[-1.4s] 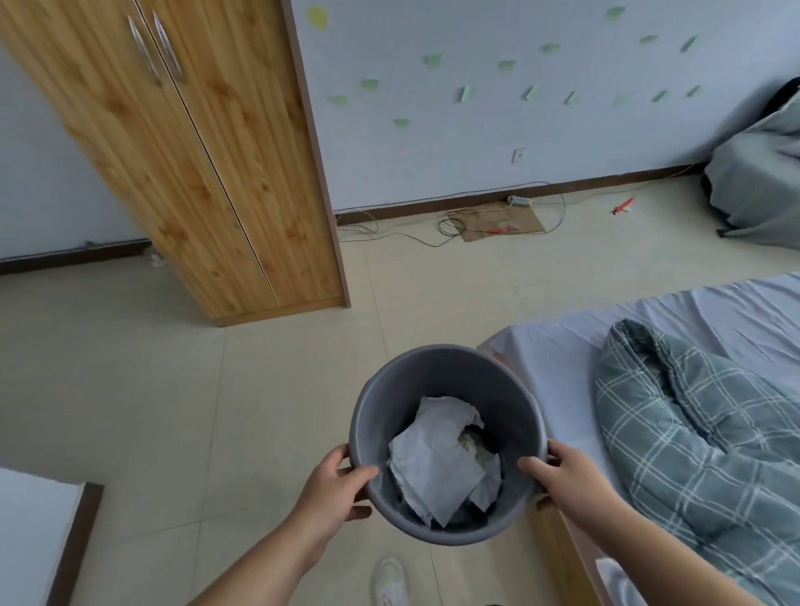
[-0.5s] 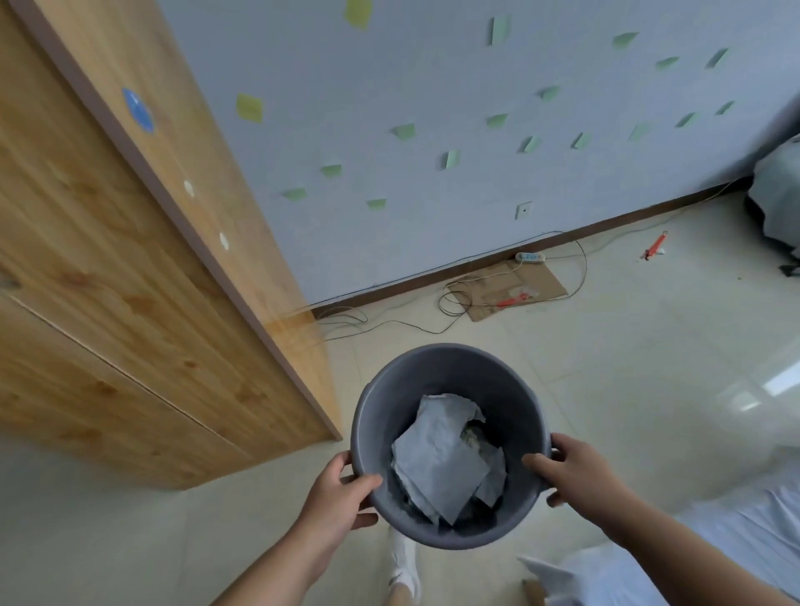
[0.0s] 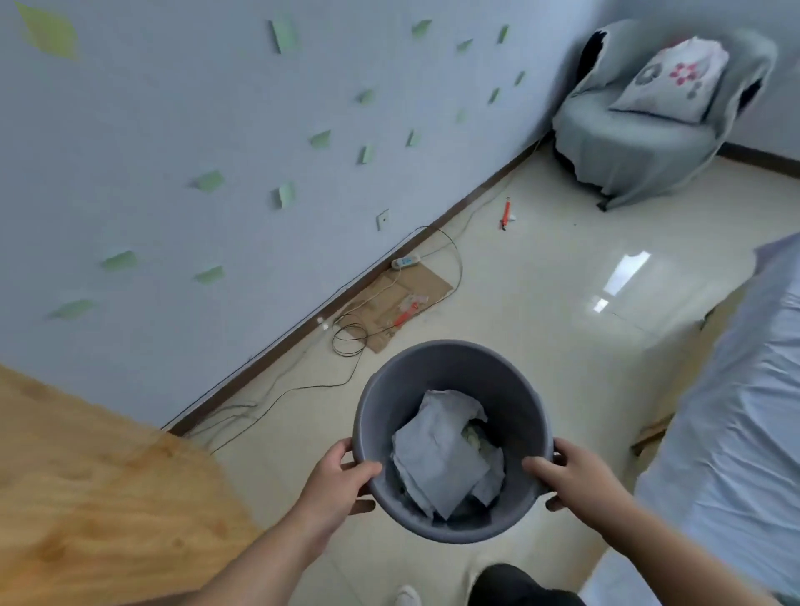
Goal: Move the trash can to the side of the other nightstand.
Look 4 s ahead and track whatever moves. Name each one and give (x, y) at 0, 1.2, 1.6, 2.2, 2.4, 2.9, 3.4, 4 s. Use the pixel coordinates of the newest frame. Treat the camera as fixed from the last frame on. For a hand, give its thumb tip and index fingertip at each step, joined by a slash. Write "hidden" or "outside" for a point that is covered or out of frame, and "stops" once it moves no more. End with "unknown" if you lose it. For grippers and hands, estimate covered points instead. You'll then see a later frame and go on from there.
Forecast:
gray plastic trash can: (452, 441) (618, 199) (677, 159) (751, 90) (778, 69) outside outside outside
left hand: (377, 470)/(373, 450) (558, 205)/(563, 195) (620, 161)/(624, 155) (696, 101)/(697, 98) (727, 77)/(725, 79) outside outside outside
right hand: (523, 460)/(524, 458) (653, 231)/(652, 229) (708, 188)/(706, 190) (783, 113)/(779, 117) outside outside outside outside

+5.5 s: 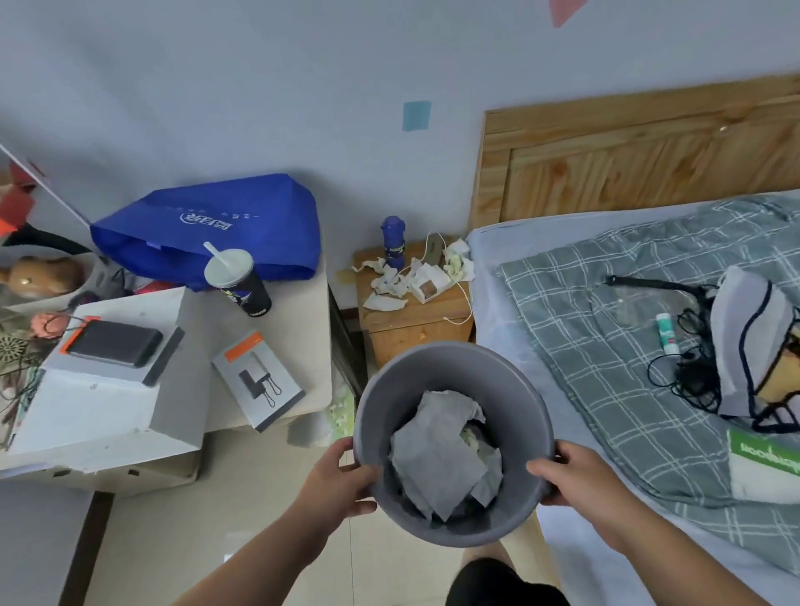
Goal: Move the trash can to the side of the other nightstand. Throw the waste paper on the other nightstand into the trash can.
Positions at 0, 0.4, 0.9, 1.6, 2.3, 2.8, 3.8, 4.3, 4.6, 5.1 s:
gray plastic trash can: (454, 444) (462, 347) (438, 364) (423, 379) stops
flat oblong white tissue: (384, 302) (384, 302) (384, 302) (384, 302) (384, 302) (384, 315) (401, 336) (412, 366) hidden hidden
crumpled white tissue: hidden (392, 287) (392, 287) (392, 287) (392, 287) (389, 288) (414, 302) (427, 359) hidden hidden
left hand: (378, 482)/(375, 450) (415, 374)/(405, 357) (404, 382)/(396, 370) (400, 394)/(386, 388) (394, 299)/(386, 297) (380, 314)/(381, 312) (395, 333)/(400, 337) (413, 367)/(404, 366) (413, 295)/(419, 301) (454, 273)/(456, 256)
right hand: (530, 471)/(524, 463) (521, 348)/(514, 347) (482, 374)/(478, 372) (457, 386)/(456, 382) (411, 297)/(408, 297) (400, 281)/(395, 280) (423, 301)/(423, 302) (436, 358)/(437, 358) (447, 288)/(444, 289) (457, 277)/(462, 253)

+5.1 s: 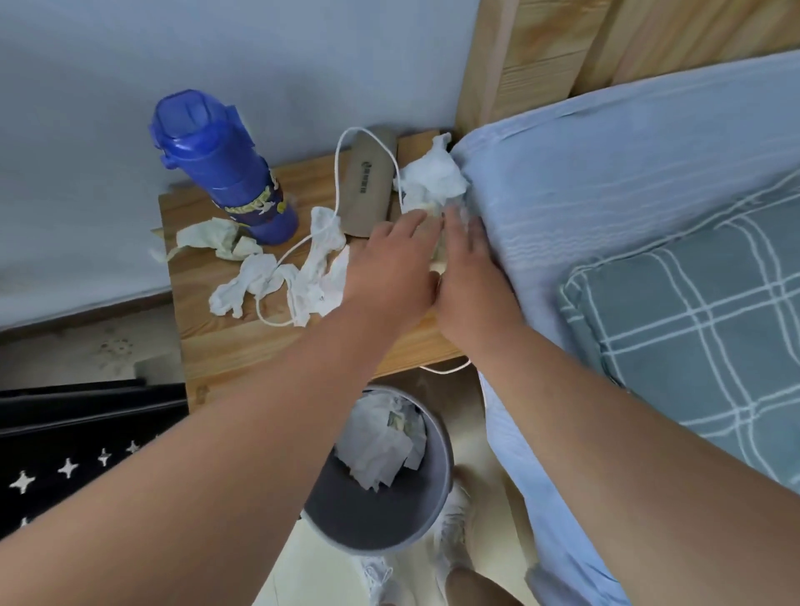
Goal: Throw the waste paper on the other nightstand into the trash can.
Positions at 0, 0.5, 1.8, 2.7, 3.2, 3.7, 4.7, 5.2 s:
crumpled pale green tissue: (427, 241) (433, 244) (341, 487) (335, 487) (335, 487) hidden hidden hidden
wide white tissue: (455, 253) (445, 265) (361, 448) hidden hidden hidden hidden hidden
folded crumpled white tissue: hidden hidden (396, 376) (370, 368) (389, 399) (390, 431) hidden hidden
small white tissue scrap: (228, 297) (228, 297) (228, 297) (248, 287) (238, 350) (358, 505) hidden hidden
long twisted white tissue: (324, 237) (324, 237) (324, 237) (324, 237) (324, 237) (324, 237) (322, 236) (299, 247)
large crumpled white tissue: (432, 176) (432, 176) (432, 176) (432, 176) (432, 176) (432, 176) (422, 167) (397, 200)
left hand: (433, 271)/(438, 212) (424, 255)/(419, 223) (353, 504)/(327, 470) (249, 280)/(241, 260) (236, 347)/(241, 344) (358, 495)/(351, 476) (294, 289)/(311, 242) (285, 263)/(286, 248)
right hand: (440, 278)/(454, 203) (456, 280)/(445, 239) (390, 466)/(401, 437) (371, 368)/(361, 382) (392, 400)/(389, 411) (399, 476)/(402, 441) (428, 219)/(407, 161) (417, 204)/(420, 204)

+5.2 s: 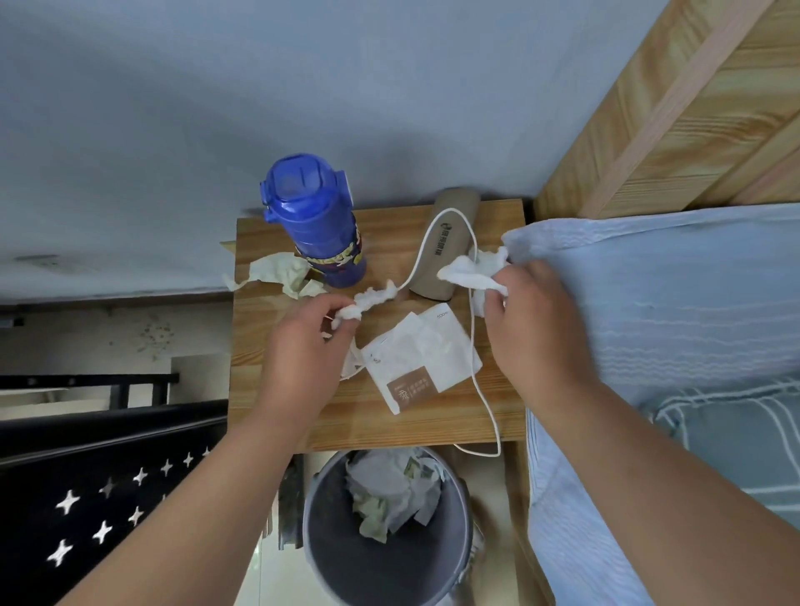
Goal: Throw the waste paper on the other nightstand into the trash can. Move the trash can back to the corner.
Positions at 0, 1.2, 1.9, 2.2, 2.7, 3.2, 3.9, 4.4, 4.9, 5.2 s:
gray plastic trash can: (389, 525) (389, 525) (389, 525) (389, 525) (389, 525) (389, 525) (389, 525) (389, 525) (388, 525) (380, 552)
long twisted white tissue: (366, 301) (359, 518) hidden hidden hidden hidden hidden hidden hidden hidden
large crumpled white tissue: (474, 271) (408, 512) hidden hidden hidden hidden hidden hidden hidden hidden
wrinkled white tissue: hidden (511, 283) (492, 282) (491, 304) (492, 308) (446, 374) (403, 492) (413, 532) hidden hidden
crumpled yellowish tissue: (284, 272) (284, 272) (284, 272) (302, 281) (265, 293) (273, 377) (286, 509) (354, 539) hidden hidden
narrow bent white tissue: (351, 360) (351, 360) (351, 360) (351, 360) (351, 360) (341, 353) (318, 488) (369, 593) hidden hidden
left hand: (350, 316)/(354, 300) (368, 542)/(360, 526) (305, 318)/(293, 291) (314, 295)/(297, 253) (263, 299)/(277, 282) (354, 348)/(348, 332) (306, 494)/(312, 483) (380, 533)/(362, 523) (317, 516)/(298, 490) (307, 567)/(305, 552)
right hand: (499, 285)/(500, 283) (414, 536)/(416, 519) (492, 307)/(496, 275) (488, 318)/(495, 283) (506, 306)/(511, 309) (458, 377)/(459, 381) (410, 503)/(415, 518) (408, 542)/(418, 519) (449, 540)/(460, 524) (458, 562)/(456, 550)

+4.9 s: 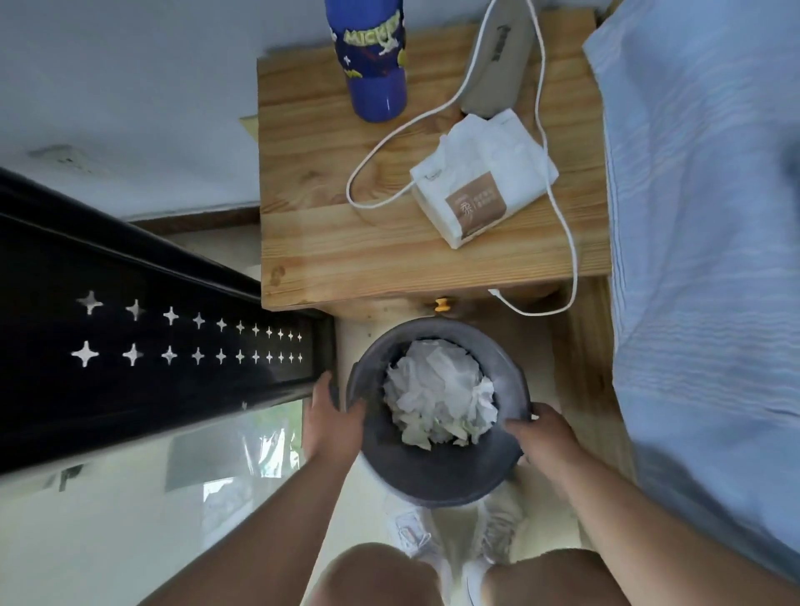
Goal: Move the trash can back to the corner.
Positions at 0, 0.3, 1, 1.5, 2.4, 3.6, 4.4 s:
gray plastic trash can: (438, 411) (434, 429) hidden hidden hidden hidden hidden
left hand: (362, 398)/(339, 377) (356, 437)/(353, 423) unknown
right hand: (506, 424)/(515, 413) (521, 435)/(517, 425) unknown

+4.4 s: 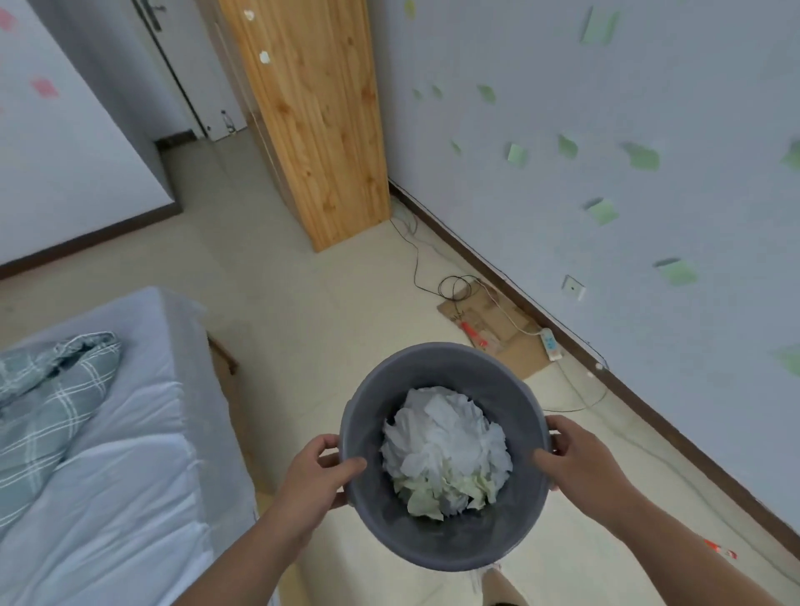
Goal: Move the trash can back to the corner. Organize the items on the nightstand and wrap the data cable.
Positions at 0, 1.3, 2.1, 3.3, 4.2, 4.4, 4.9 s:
gray plastic trash can: (445, 456) (218, 182) (124, 126) (41, 124) (103, 204) (107, 206) (97, 197)
left hand: (365, 457)/(354, 443) (177, 202)/(175, 201) (94, 147)/(92, 147) (15, 138)/(13, 140) (85, 215)/(83, 217) (88, 214)/(86, 219) (31, 159)/(36, 160)
right hand: (532, 457)/(525, 434) (254, 167)/(246, 162) (150, 111)/(142, 106) (65, 114)/(56, 110) (120, 195)/(119, 195) (124, 197)/(124, 198) (73, 148)/(72, 152)

